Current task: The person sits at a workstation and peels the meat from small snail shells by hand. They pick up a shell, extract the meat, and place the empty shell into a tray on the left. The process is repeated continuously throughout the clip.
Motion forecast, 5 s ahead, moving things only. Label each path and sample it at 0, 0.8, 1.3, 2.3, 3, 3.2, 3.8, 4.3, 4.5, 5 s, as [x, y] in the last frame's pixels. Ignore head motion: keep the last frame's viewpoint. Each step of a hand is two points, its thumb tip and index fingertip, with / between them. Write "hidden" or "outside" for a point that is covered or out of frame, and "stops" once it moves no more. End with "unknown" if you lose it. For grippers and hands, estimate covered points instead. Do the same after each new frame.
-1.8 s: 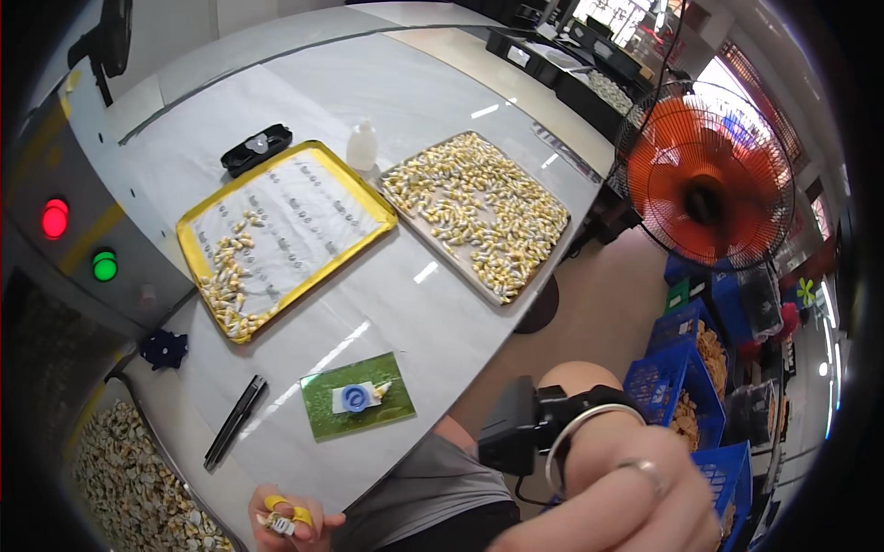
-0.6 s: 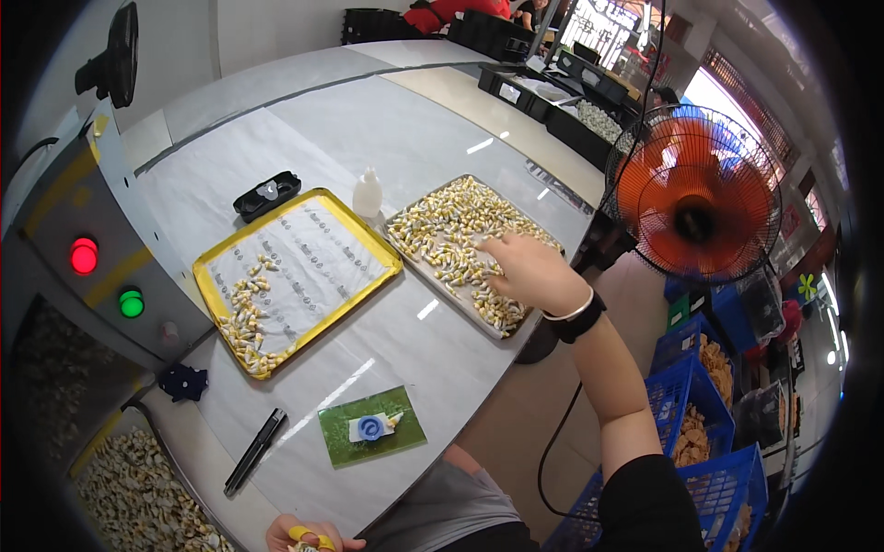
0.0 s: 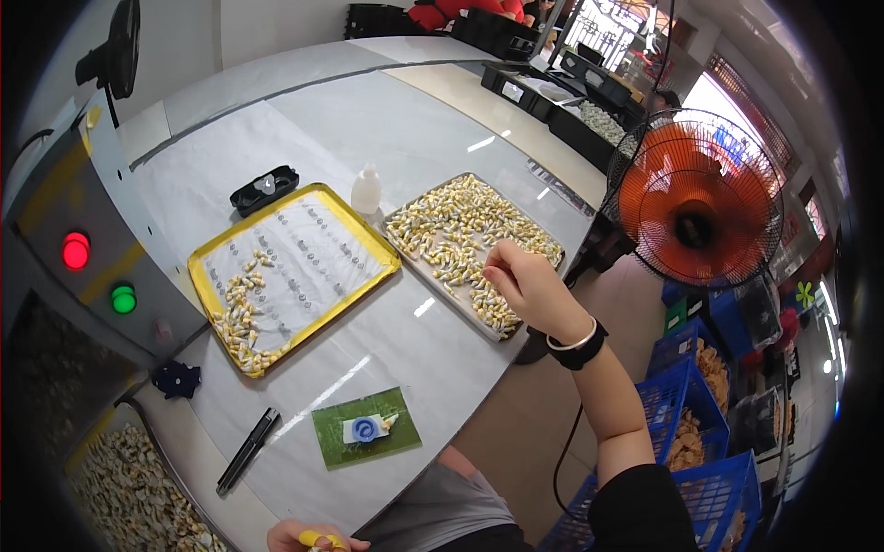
small white and yellow figurine body: [314, 551] outside outside outside [362, 550] [370, 549] outside outside outside hidden
small white and yellow figurine limb: hidden hidden hidden [386, 548] [375, 548] outside outside outside outside hidden
left hand: outside/[321, 539] outside/[334, 535] outside/[360, 535] outside/[372, 548] outside/[354, 524] outside/[366, 528] outside/[388, 546] outside/[382, 543] outside/[379, 542] [115, 491]/[82, 451]
right hand: [488, 276]/[493, 271] [399, 428]/[381, 424] [395, 470]/[381, 465] [391, 542]/[400, 538] [394, 544]/[381, 537] [393, 540]/[379, 530] outside/[385, 551] outside/[384, 551] [387, 548]/outside [424, 509]/[416, 495]

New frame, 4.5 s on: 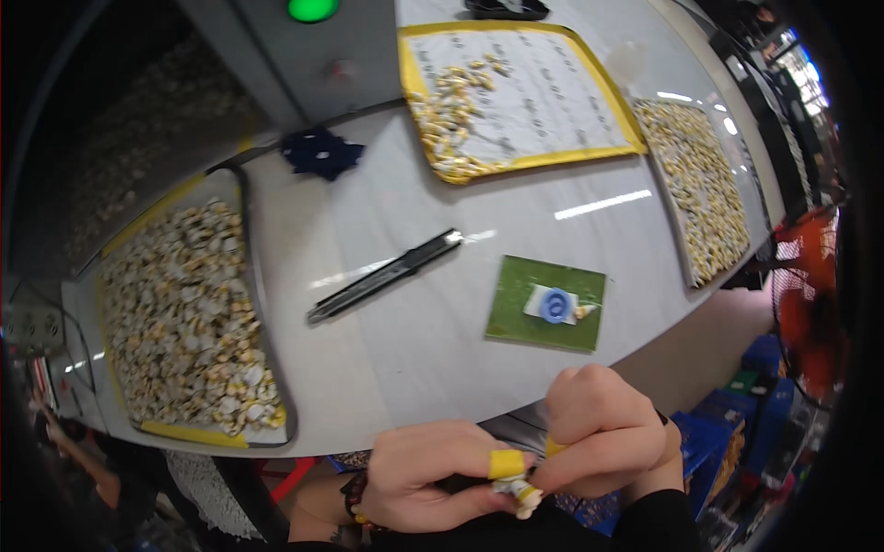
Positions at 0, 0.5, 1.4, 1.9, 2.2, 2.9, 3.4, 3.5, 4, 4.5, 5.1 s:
small pile of white and yellow pieces: [452, 117] [452, 117] [452, 117] [452, 117] [458, 141] [466, 158] [471, 158] [494, 142] [511, 134] [525, 132] [525, 132]
small white and yellow figurine body: hidden hidden hidden [448, 485] [458, 475] [459, 473] [452, 474] [448, 473] [440, 476] [433, 453] [425, 405]
left hand: [516, 499]/[522, 462] [156, 279]/[132, 219] outside/[495, 551] [451, 505]/[468, 462] [463, 500]/[485, 455] [460, 494]/[485, 459] [457, 494]/[479, 459] [451, 494]/[474, 460] [443, 497]/[466, 460] [429, 472]/[453, 434] [421, 418]/[432, 372]
right hand: [525, 472]/[528, 481] [584, 435]/[603, 418] [553, 126]/[536, 109] [494, 91]/[467, 87] [444, 123]/[436, 110] [468, 166]/[461, 159] [473, 169]/[470, 162] [500, 151]/[495, 147] [513, 129]/[491, 127] [550, 101]/[506, 88] [575, 136]/[573, 132]

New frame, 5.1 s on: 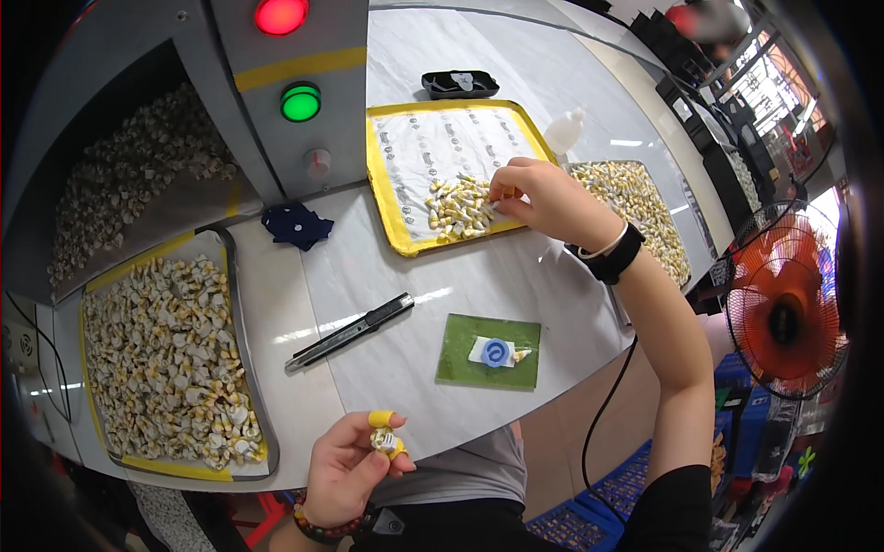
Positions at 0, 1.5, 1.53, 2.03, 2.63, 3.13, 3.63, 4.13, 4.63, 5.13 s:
small white and yellow figurine body: [385, 442] [410, 441] [411, 440] [443, 451] [463, 474] [472, 474] [467, 476] [432, 482] stops
small white and yellow figurine limb: [492, 207] [507, 357] [506, 357] [503, 386] [465, 461] [475, 473] [484, 484] [450, 492] stops
small white and yellow figurine limb: hidden hidden hidden hidden hidden hidden hidden hidden [641, 243] [560, 315]
left hand: [382, 452]/[389, 415] [394, 457]/[427, 422] [394, 455]/[427, 421] [419, 447]/[457, 438] [446, 464]/[472, 470] [459, 470]/[477, 461] [480, 491]/[470, 457] [444, 499]/[437, 457] [443, 510]/[440, 458] [443, 507]/[444, 465]
right hand: [507, 203]/[506, 199] [533, 365]/[521, 352] [533, 365]/[518, 352] [525, 394]/[512, 383] [486, 463]/[479, 447] [496, 460]/[479, 454] [503, 478]/[497, 474] [659, 247]/[657, 233] [645, 244]/[648, 240] [567, 325]/[574, 317]

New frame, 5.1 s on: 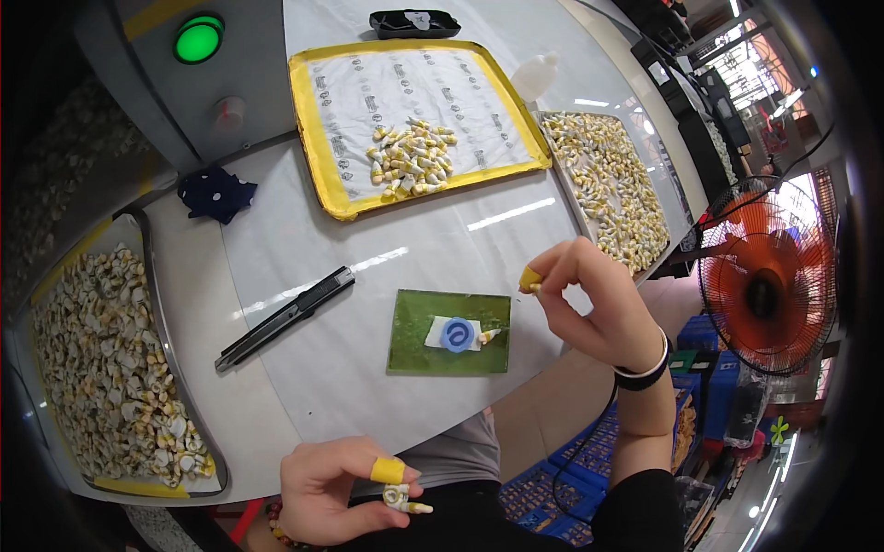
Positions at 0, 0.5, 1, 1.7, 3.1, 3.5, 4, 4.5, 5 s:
small white and yellow figurine body: [396, 497] [398, 493] [396, 491] [412, 499] [409, 488] [428, 489] [422, 486] [432, 502] [442, 503]
small white and yellow figurine limb: [418, 508] [421, 505] [420, 503] [439, 507] [426, 508] [428, 508] [411, 495] [420, 510] [431, 508]
small white and yellow figurine limb: [535, 287] [504, 313] [472, 339] [441, 482] [436, 493] [444, 509] [434, 496] [445, 514] [456, 513]
left hand: [413, 521]/[408, 473] [411, 513]/[407, 468] [408, 514]/[399, 467] [431, 510]/[412, 477] [435, 493]/[420, 453] [432, 515]/[438, 467] [434, 495]/[430, 458] [453, 511]/[448, 478] [457, 512]/[455, 479]
right hand: [543, 298]/[552, 290] [514, 330]/[485, 313] [493, 343]/[491, 333] [457, 477]/[460, 472] [455, 484]/[457, 477] [453, 506]/[447, 492] [442, 484]/[444, 468] [453, 500]/[457, 508] [459, 504]/[466, 509]

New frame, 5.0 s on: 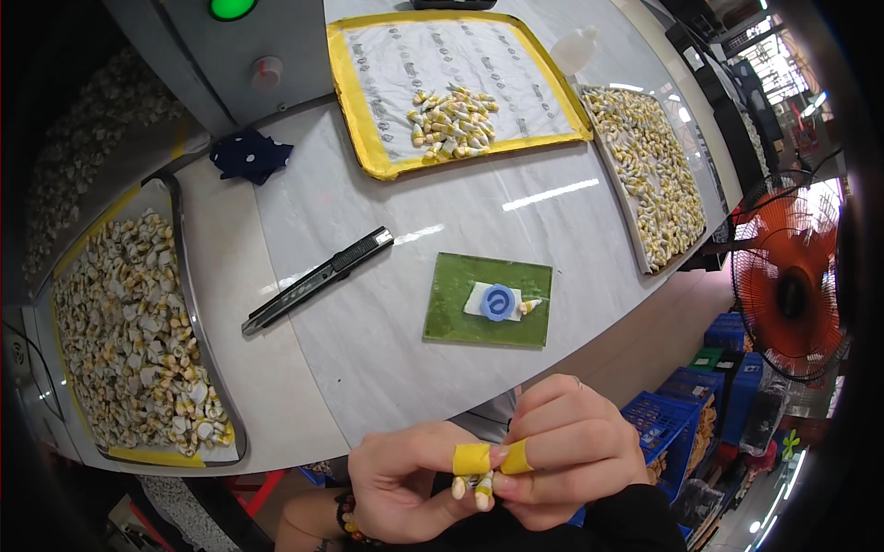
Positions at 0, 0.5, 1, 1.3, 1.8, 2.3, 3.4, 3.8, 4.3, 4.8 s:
small white and yellow figurine body: [471, 482] [472, 471] [163, 443] hidden hidden hidden hidden hidden hidden hidden
small white and yellow figurine body: hidden hidden hidden hidden hidden [410, 472] [434, 447] [439, 446] [418, 442] [412, 451]
small white and yellow figurine limb: hidden hidden hidden hidden hidden [479, 129] [522, 312] [521, 312] [525, 308] [509, 361]
left hand: [485, 493]/[487, 456] [487, 484]/[489, 448] [183, 451]/[149, 419] [82, 203]/[71, 183] [57, 185]/[60, 178] [415, 490]/[438, 448] [432, 458]/[443, 391] [430, 463]/[431, 435] [407, 460]/[415, 430] [396, 470]/[418, 426]
right hand: [489, 483]/[496, 489] [508, 467]/[497, 468] [620, 416]/[614, 388] [615, 392]/[613, 379] [653, 331]/[653, 326] [495, 125]/[491, 120] [558, 320]/[544, 309] [553, 317]/[537, 308] [548, 314]/[540, 297] [542, 331]/[524, 305]

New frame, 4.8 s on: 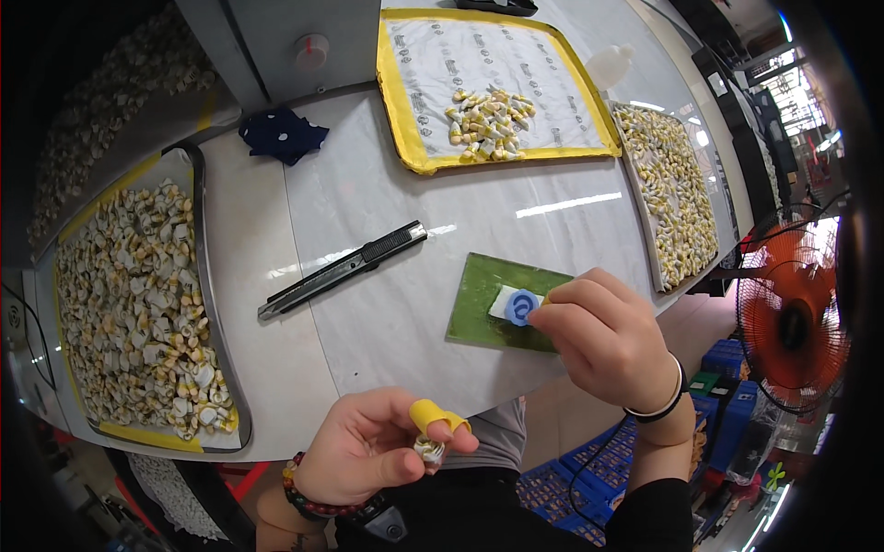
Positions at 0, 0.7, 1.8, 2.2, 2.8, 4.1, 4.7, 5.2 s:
small white and yellow figurine body: [430, 450] [465, 459] [480, 474] [478, 479] [478, 480] [407, 479] [415, 490] [431, 486]
small white and yellow figurine limb: [530, 365] [491, 459] [490, 468] [503, 486] [500, 491] [423, 498] [435, 510] [458, 503]
small white and yellow figurine limb: hidden hidden hidden hidden hidden [605, 293] [528, 313] [551, 354]
left hand: [414, 468]/[435, 424] [428, 457]/[478, 433] [461, 473]/[483, 461] [485, 514]/[469, 456] [486, 496]/[485, 452] [424, 506]/[420, 452] [428, 516]/[424, 465] [451, 507]/[440, 459]
right hand: [559, 338]/[546, 311] [516, 456]/[515, 451] [510, 463]/[502, 462] [500, 476]/[505, 461] [524, 479]/[512, 488] [618, 295]/[615, 282] [556, 329]/[550, 308] [558, 363]/[559, 354]

